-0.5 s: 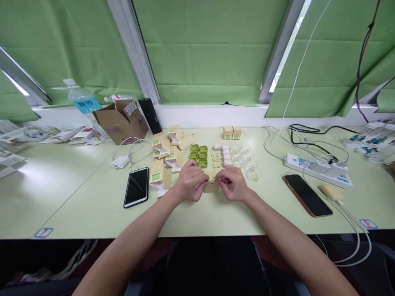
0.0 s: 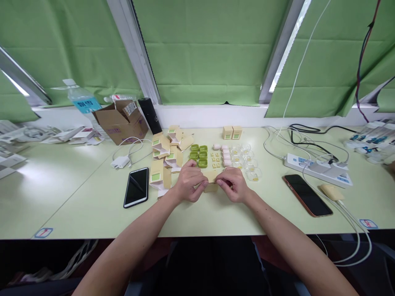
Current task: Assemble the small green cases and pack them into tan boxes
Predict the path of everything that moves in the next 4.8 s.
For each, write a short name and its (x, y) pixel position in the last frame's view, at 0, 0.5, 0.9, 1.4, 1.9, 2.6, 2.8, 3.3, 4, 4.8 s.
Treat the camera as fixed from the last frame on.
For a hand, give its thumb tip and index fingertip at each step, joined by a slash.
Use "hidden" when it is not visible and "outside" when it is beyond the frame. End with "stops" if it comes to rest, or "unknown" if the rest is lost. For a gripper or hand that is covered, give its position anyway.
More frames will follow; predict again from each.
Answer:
small tan cardboard box: (211, 183) (210, 182) (211, 181) (209, 183) (210, 182) (210, 180) (226, 147) (240, 134) stops
left hand: (207, 181)/(205, 187) (203, 172)/(205, 177) (205, 170)/(207, 172) (197, 164)/(200, 167) (208, 177)/(211, 166) (202, 166)/(202, 162) (197, 163)/(199, 163) (200, 166)/(202, 166) (204, 171)/(207, 172) (190, 158)/(190, 159)
right hand: (218, 181)/(217, 187) (218, 180)/(219, 186) (219, 179)/(219, 185) (209, 183)/(213, 172) (214, 185)/(209, 172) (215, 182)/(213, 174) (229, 153)/(228, 145) (245, 135)/(240, 131) (238, 141)/(233, 142) (200, 197)/(205, 199)

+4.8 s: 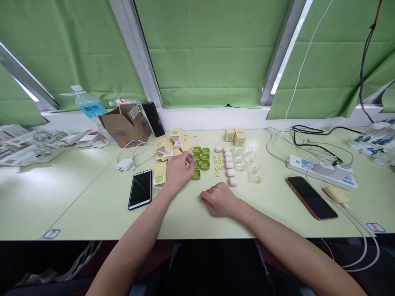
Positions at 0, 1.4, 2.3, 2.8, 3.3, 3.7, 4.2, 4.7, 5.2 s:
green case shell: (196, 174) (201, 161) (205, 162) (208, 163) (209, 166) (210, 167) (213, 171) (214, 174) (211, 167)
left hand: (193, 160)/(192, 161) (206, 166)/(199, 155) (209, 168)/(201, 155) (210, 169)/(206, 157) (212, 171)/(210, 160) (212, 173)/(211, 160) (214, 176)/(215, 163) (215, 178)/(218, 167) (212, 173)/(211, 160)
right hand: (203, 200)/(207, 202) (222, 174)/(222, 177) (219, 170)/(216, 172) (222, 161)/(223, 164) (219, 166)/(220, 166) (218, 169)/(216, 168) (219, 169)/(214, 171) (219, 171)/(214, 174) (218, 173)/(215, 161)

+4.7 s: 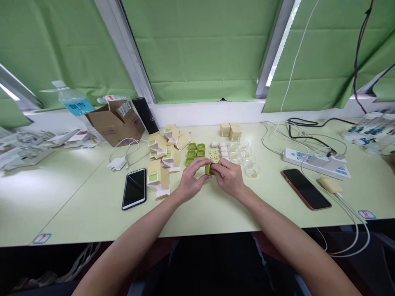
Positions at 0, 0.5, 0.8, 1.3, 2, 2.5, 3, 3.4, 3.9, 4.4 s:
green case shell: (209, 169) (205, 163) (209, 163) stops
left hand: (211, 174)/(213, 163) (207, 169)/(206, 156) (210, 170)/(204, 156) (207, 163)/(205, 166) (203, 163)/(202, 157) (209, 171)/(206, 157) stops
right hand: (214, 166)/(210, 170) (213, 169)/(210, 156) (212, 169)/(208, 157) (211, 170)/(209, 158) (213, 167)/(211, 155) (213, 169)/(208, 164) (213, 169)/(204, 165) stops

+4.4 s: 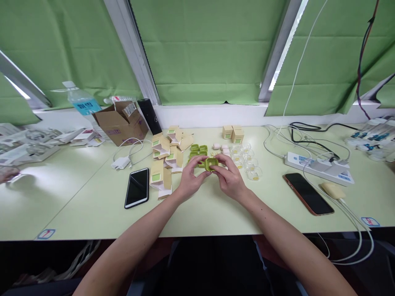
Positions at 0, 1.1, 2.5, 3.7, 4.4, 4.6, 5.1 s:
green case shell: (211, 164) (200, 157) (209, 164) (211, 167) (211, 167) (208, 165) (205, 164)
pale pink rounded insert: hidden (231, 178) (218, 165) (218, 165) (217, 165) (214, 165) (211, 166)
left hand: (211, 170)/(208, 158) (205, 163)/(195, 153) (210, 170)/(208, 158) (212, 173)/(210, 161) (213, 172)/(211, 159) (213, 172)/(209, 158) (212, 169)/(211, 156)
right hand: (216, 170)/(207, 168) (231, 164)/(232, 162) (218, 164)/(217, 162) (218, 162)/(215, 165) (216, 162)/(214, 166) (214, 164)/(212, 167) (214, 171)/(211, 161)

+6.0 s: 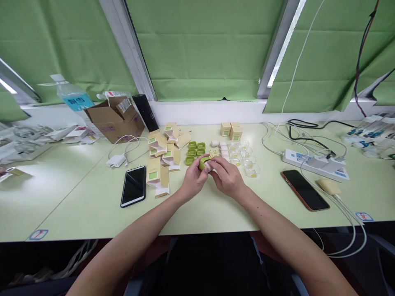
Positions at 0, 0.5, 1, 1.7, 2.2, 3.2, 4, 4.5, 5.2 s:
green case shell: (204, 164) (204, 163) (204, 163) (204, 163) (203, 164) (203, 164) (204, 160) (198, 156) (199, 156)
pale pink rounded insert: (207, 167) hidden hidden hidden hidden (204, 165) (208, 160) (204, 155) (206, 155)
clear plastic case cover: (252, 170) (252, 170) (252, 170) (252, 170) (252, 170) (252, 170) (252, 170) (253, 168) (230, 150)
left hand: (209, 166)/(210, 156) (212, 168)/(211, 157) (210, 167)/(210, 157) (211, 165)/(213, 155) (210, 165)/(211, 158) (209, 167)/(210, 162) (206, 164)/(207, 153) (206, 163)/(200, 149) (206, 163)/(201, 149)
right hand: (212, 170)/(205, 163) (212, 170)/(205, 162) (211, 171)/(206, 163) (213, 168)/(208, 161) (211, 170)/(205, 163) (209, 171)/(203, 160) (212, 166)/(210, 156) (256, 164)/(253, 161) (232, 155)/(238, 149)

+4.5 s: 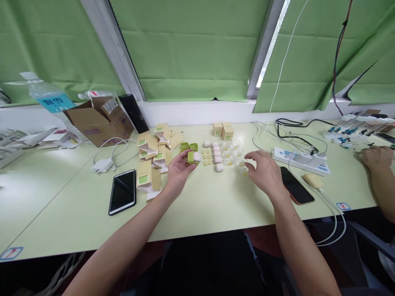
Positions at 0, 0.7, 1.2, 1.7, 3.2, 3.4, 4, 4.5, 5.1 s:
green case shell: (191, 157) (192, 157) (192, 156) (196, 159) (207, 156) (206, 156) (204, 158) (204, 161) (206, 168)
clear plastic case cover: (244, 167) (222, 150) (208, 159) (205, 161) (206, 164) (206, 163) (204, 162) (203, 158) hidden
left hand: (198, 165)/(192, 150) (199, 164)/(193, 150) (196, 162)/(191, 148) (199, 166)/(195, 151) (202, 167)/(195, 154) (203, 168)/(196, 155) (203, 166)/(198, 155) (201, 167)/(200, 156) (184, 160)/(185, 152)
right hand: (248, 163)/(244, 160) (224, 156)/(230, 149) (209, 157)/(209, 154) (208, 160)/(205, 156) (208, 163)/(212, 150) (206, 164)/(211, 150) (203, 166)/(207, 154) (201, 166)/(207, 158) (211, 175)/(203, 161)

